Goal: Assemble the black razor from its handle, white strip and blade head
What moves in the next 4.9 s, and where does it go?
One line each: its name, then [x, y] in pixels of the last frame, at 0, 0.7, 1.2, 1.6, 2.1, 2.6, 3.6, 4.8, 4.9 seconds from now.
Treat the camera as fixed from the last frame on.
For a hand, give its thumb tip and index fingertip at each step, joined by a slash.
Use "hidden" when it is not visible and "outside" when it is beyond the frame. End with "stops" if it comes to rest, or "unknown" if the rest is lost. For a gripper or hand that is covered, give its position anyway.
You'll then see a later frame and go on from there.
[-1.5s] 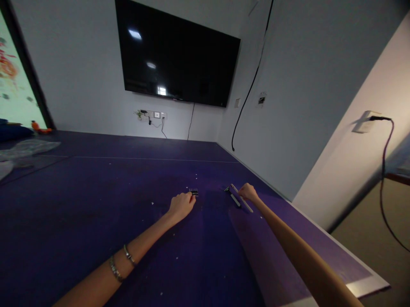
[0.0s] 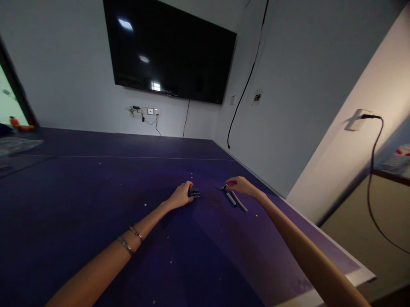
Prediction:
razor blade head pack: [194, 194] [214, 194] [242, 193] [241, 194] stops
left hand: [194, 197]/[194, 187] [212, 199]/[211, 187] [195, 201]/[194, 194] [195, 201]/[194, 193] [195, 201]/[194, 193] [191, 197]/[191, 195] [146, 200]/[146, 194] stops
right hand: [228, 189]/[225, 184] [219, 201]/[214, 189] [247, 198]/[241, 189] [246, 199]/[239, 191] [246, 199]/[238, 189] [216, 183]/[212, 171] [198, 202]/[196, 197] stops

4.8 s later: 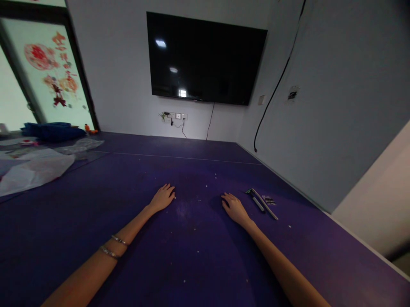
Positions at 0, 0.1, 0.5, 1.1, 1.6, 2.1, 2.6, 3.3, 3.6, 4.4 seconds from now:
black and grey razor handle: [256, 201] [256, 201] [256, 201] [257, 199] [257, 199] [245, 187] [217, 184] [200, 188] [194, 191] [195, 194]
left hand: [174, 193]/[174, 187] [174, 193]/[174, 188] [174, 192]/[174, 187] [174, 192]/[174, 187] [174, 191]/[173, 185] [207, 184]/[205, 184] [224, 182]/[221, 192] [202, 184]/[199, 188] [196, 188]/[194, 191] [198, 189]/[195, 189]
right hand: [223, 202]/[221, 197] [223, 202]/[220, 197] [253, 198]/[248, 196] [261, 206]/[259, 206] [262, 207]/[259, 208] [247, 194]/[244, 197] [226, 193]/[223, 192] [232, 196]/[229, 196] [252, 199]/[249, 199] [263, 199]/[261, 199]

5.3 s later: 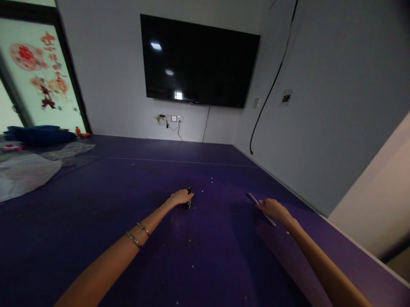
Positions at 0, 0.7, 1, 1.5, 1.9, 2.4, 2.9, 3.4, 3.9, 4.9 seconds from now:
white toothbrush-like strip: [261, 209] [244, 207] [215, 203] [200, 201] stops
razor blade head pack: [266, 205] [266, 205] [266, 205] [266, 205] [266, 205] [266, 205] [265, 202] [266, 203] [260, 202] [208, 195]
left hand: [193, 193]/[188, 197] [193, 199]/[187, 203] [192, 200]/[188, 202] [193, 200]/[189, 200] [193, 199]/[189, 201] [186, 190]/[184, 196] [184, 191]/[182, 198] stops
right hand: [257, 205]/[263, 210] [243, 206]/[246, 212] [215, 201]/[217, 206] [200, 200]/[202, 202] [198, 198]/[201, 201] [229, 199]/[224, 194] [269, 207]/[260, 198] [269, 208]/[260, 201] [264, 206]/[255, 199] [210, 200]/[205, 192]

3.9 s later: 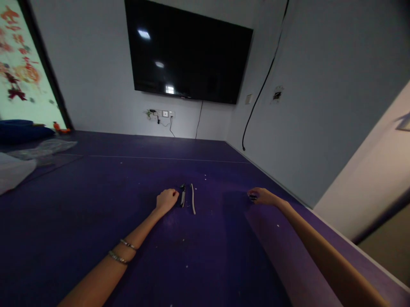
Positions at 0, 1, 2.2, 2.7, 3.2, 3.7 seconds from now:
razor blade head pack: [252, 197] [201, 193] stops
left hand: [177, 192]/[176, 197] [177, 193]/[177, 197] [167, 187]/[165, 185] [168, 190]/[164, 186] unknown
right hand: [255, 201]/[247, 194] [203, 198]/[198, 190] [219, 195]/[216, 190] stops

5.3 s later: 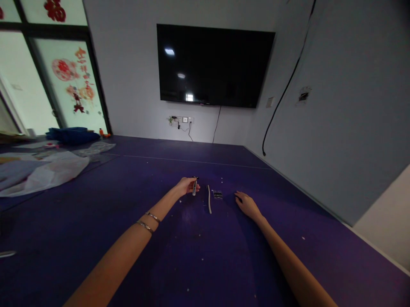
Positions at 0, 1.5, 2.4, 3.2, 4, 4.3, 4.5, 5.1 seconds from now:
white toothbrush-like strip: [209, 200] [209, 200] [209, 200] [209, 200] [209, 200] [209, 200] [209, 201] [226, 186]
black and grey razor handle: [195, 187] [182, 194] [183, 193] [199, 186] [202, 190] stops
left hand: [197, 179]/[197, 183] [190, 183]/[185, 189] [190, 182]/[186, 189] [204, 181]/[206, 185] [207, 182]/[209, 185] [210, 182]/[210, 185] [211, 183]/[209, 186] [210, 185]/[205, 184]
right hand: [237, 198]/[233, 194] [237, 199]/[234, 194] [236, 198]/[234, 194] [237, 198]/[234, 194] [218, 191]/[221, 197] [207, 194]/[212, 198] [206, 197]/[211, 199] [226, 186]/[227, 193]

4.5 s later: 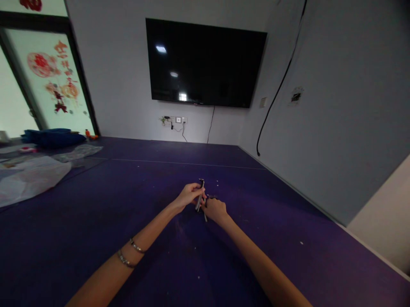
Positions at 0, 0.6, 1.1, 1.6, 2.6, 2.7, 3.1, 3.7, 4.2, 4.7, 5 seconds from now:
white toothbrush-like strip: [204, 207] [222, 191] [229, 176] [221, 182] [217, 187] [218, 186] [219, 184] [216, 187] [217, 185] stops
right hand: [202, 203]/[207, 205] [222, 191]/[223, 198] [239, 183]/[235, 186] [233, 187]/[227, 185] stops

